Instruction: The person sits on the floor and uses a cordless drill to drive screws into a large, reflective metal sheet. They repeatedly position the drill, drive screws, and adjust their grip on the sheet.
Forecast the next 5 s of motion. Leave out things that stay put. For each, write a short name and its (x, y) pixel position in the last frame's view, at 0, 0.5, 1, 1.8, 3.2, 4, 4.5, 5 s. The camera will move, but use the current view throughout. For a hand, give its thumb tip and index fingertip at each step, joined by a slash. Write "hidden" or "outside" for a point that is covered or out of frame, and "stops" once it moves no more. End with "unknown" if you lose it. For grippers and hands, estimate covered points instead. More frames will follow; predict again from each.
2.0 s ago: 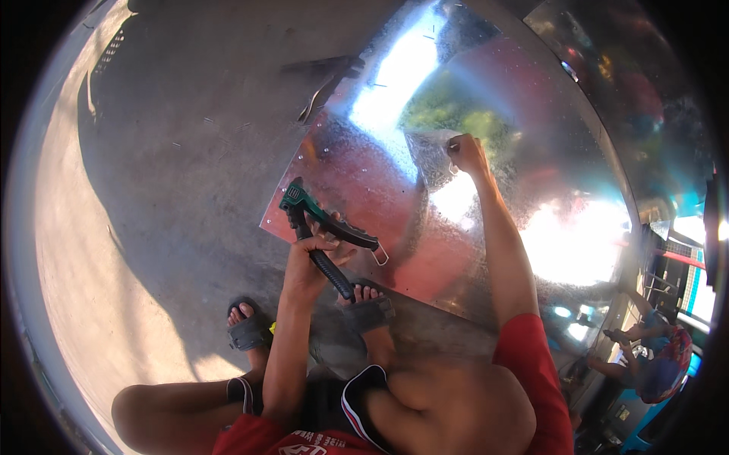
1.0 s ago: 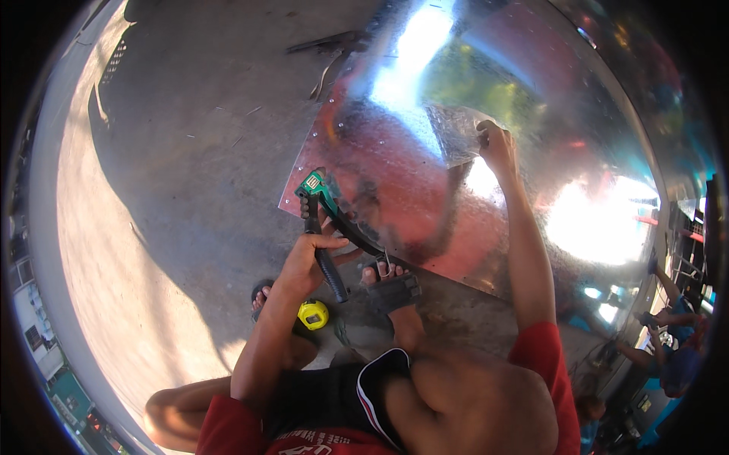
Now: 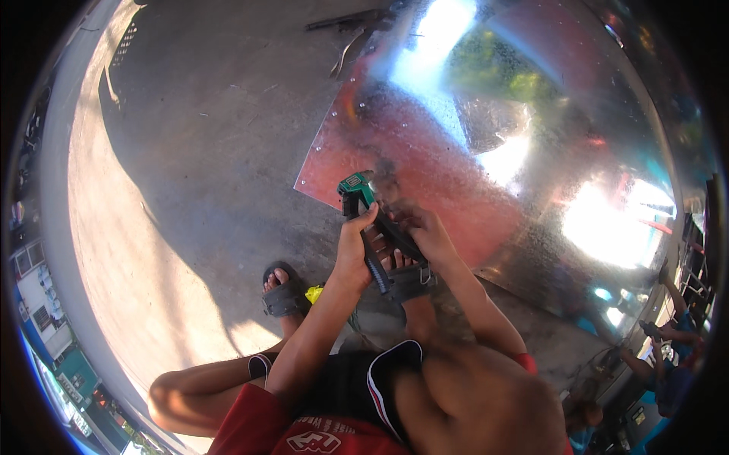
green and black hand rivet gun: (362, 208) (369, 204) (370, 195) (377, 191) (375, 224) (381, 230) (386, 244) (420, 246)
silver blind rivet: (492, 169) (459, 191) (421, 216) (426, 220) (434, 176) (437, 193) (441, 202) hidden
left hand: (375, 209)/(381, 205) (381, 206)/(384, 210) (383, 213)/(393, 199) (379, 203)/(401, 201) (376, 251)/(378, 254) (378, 265)/(383, 261) (373, 286)/(406, 264) (415, 309)/(447, 274)
right hand: (405, 226)/(397, 214) (397, 248)/(394, 230) (416, 227)/(414, 213) (418, 223)/(420, 211) (447, 186)/(443, 175) (452, 194)/(449, 183) (449, 202)/(447, 197) (447, 167)/(423, 177)

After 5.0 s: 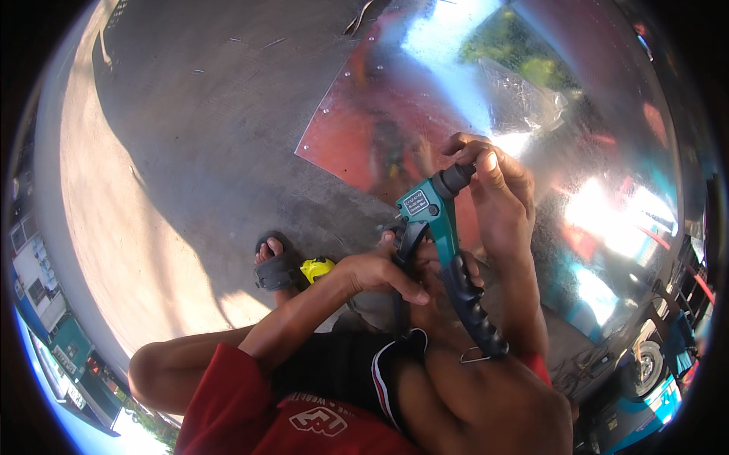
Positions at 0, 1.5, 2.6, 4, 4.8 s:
green and black hand rivet gun: (435, 233) (324, 221) (373, 198) (380, 183) (375, 187)
left hand: (423, 302)/(460, 267) (338, 245)/(340, 241) (364, 198)/(410, 191) (358, 218)/(397, 204) (346, 226)/(400, 217)
right hand: (486, 155)/(453, 160) (325, 198)/(322, 199) (395, 216)/(398, 211) (362, 204)/(384, 214) (357, 209)/(381, 215)

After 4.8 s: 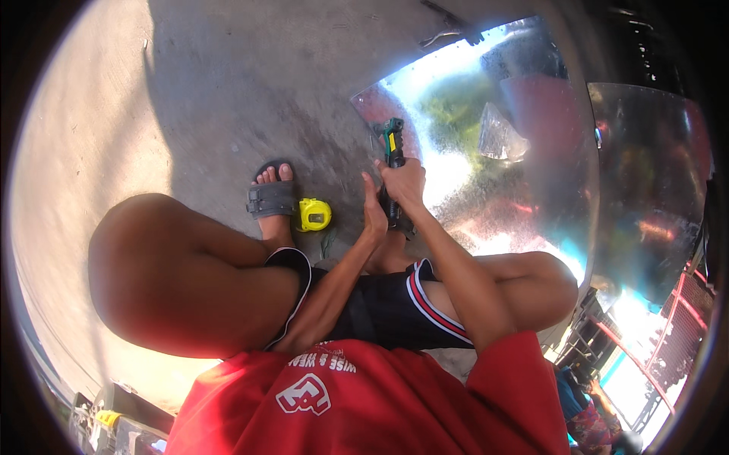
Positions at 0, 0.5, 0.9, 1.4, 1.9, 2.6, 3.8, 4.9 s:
green and black hand rivet gun: (393, 154) (392, 152) (387, 156) (391, 154) (393, 152) (390, 147) (394, 147) (394, 173)
left hand: (356, 177)/(396, 186) (359, 173)/(395, 184) (352, 175)/(385, 172) (352, 174)/(394, 175) (359, 173)/(396, 192) (351, 165)/(389, 177) (361, 164)/(390, 186) (394, 166)/(402, 164)
right hand: (375, 165)/(388, 177) (372, 156)/(385, 168) (371, 169)/(385, 180) (370, 170)/(384, 183) (377, 160)/(393, 175) (375, 152)/(388, 161) (381, 146)/(385, 162) (431, 216)/(429, 190)

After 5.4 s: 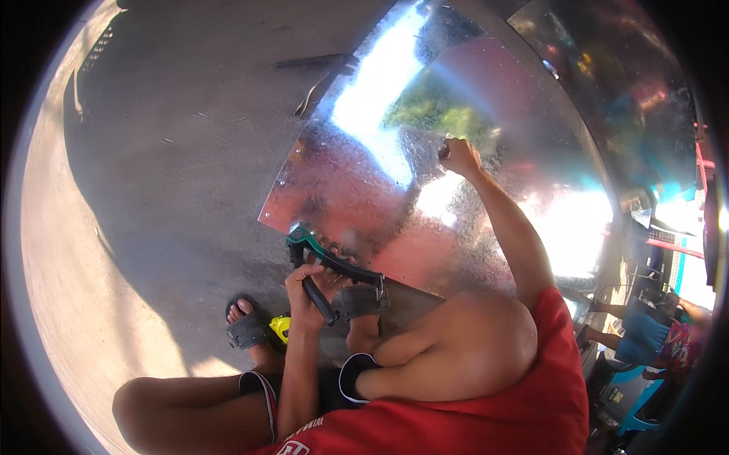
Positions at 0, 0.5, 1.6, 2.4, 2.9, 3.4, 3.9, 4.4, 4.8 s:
green and black hand rivet gun: (316, 253) (308, 251) (262, 270) (225, 255) (223, 260) (246, 326) (284, 305) (320, 336) (347, 343)
silver blind rivet: hidden hidden hidden hidden hidden (409, 292) (446, 282) (458, 271) (429, 292)
left hand: (316, 268)/(324, 243) (305, 265)/(319, 241) (248, 293)/(270, 240) (238, 256)/(238, 225) (216, 264)/(233, 228) (272, 393)/(273, 287) (285, 347)/(317, 318) (297, 365)/(348, 344) (307, 376)/(352, 366)
right hand: (443, 154)/(445, 150) (446, 152)/(449, 147) (339, 254)/(344, 247) (284, 272)/(303, 236) (290, 286)/(304, 267) (437, 283)/(421, 272) (480, 274)/(459, 258) (506, 270)/(485, 250) (454, 298)/(447, 270)

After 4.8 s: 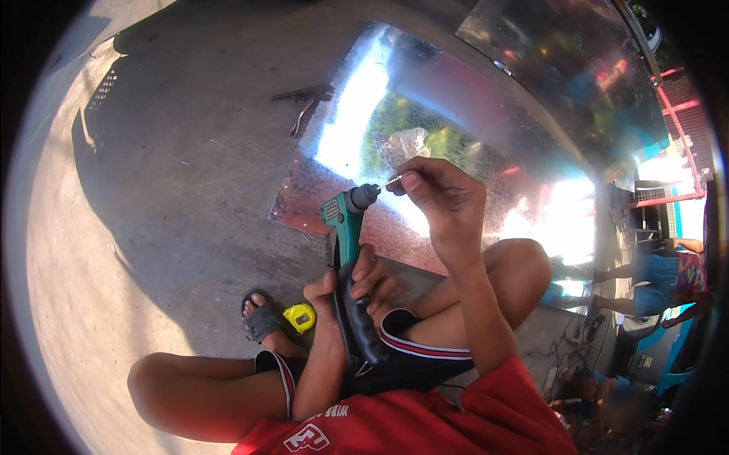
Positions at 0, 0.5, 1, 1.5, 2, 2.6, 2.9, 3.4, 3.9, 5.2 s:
green and black hand rivet gun: (346, 248) (362, 277) (353, 265) (371, 265) (390, 284) (382, 281) (385, 264) (403, 268) (405, 276) (363, 257)
silver blind rivet: (392, 181) (398, 206) (410, 207) (436, 209) (433, 228) (413, 234) (425, 216) hidden hidden hidden
left hand: (317, 276)/(354, 279) (323, 323)/(389, 292) (314, 310)/(373, 292) (359, 317)/(397, 270) (389, 324)/(412, 307) (373, 321)/(395, 299) (391, 300)/(395, 268) (417, 274)/(427, 276) (405, 325)/(443, 288) (367, 257)/(372, 246)
right hand: (407, 178)/(401, 168) (406, 203)/(406, 190) (431, 203)/(430, 195) (446, 206)/(443, 195) (435, 232)/(436, 219) (412, 221)/(434, 236) (423, 197)/(440, 220) (435, 184)/(449, 211) (434, 197)/(434, 208) (387, 290)/(381, 268)

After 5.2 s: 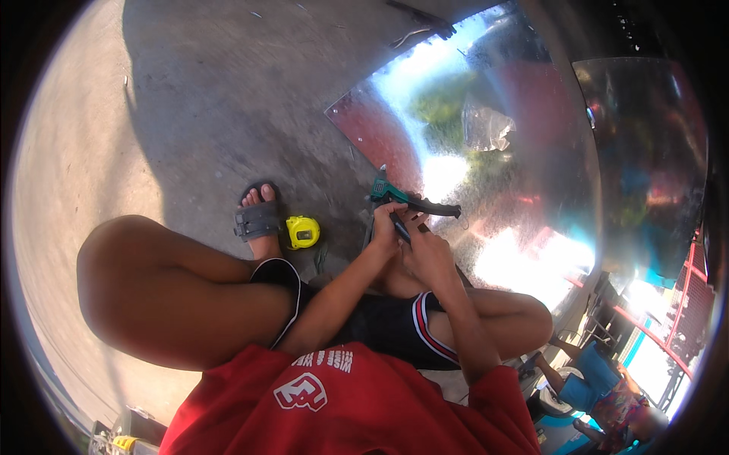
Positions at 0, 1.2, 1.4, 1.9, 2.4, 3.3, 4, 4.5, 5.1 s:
green and black hand rivet gun: (399, 202) (405, 186) (405, 191) (397, 194) (398, 196) (386, 194) (381, 194) (392, 192) (392, 190)
left hand: (401, 205)/(412, 197) (392, 199)/(418, 216) (390, 204)/(414, 218) (381, 207)/(400, 209) (373, 211)/(396, 213) (351, 203)/(382, 207) (344, 207)/(387, 206) (354, 208)/(387, 229) (358, 206)/(387, 218)
right hand: (407, 248)/(411, 223) (409, 200)/(413, 207) (396, 200)/(394, 213) (381, 202)/(389, 208) (383, 207)/(392, 217) (364, 199)/(369, 217) (366, 209)/(382, 219) (372, 192)/(381, 211) (373, 192)/(385, 213)

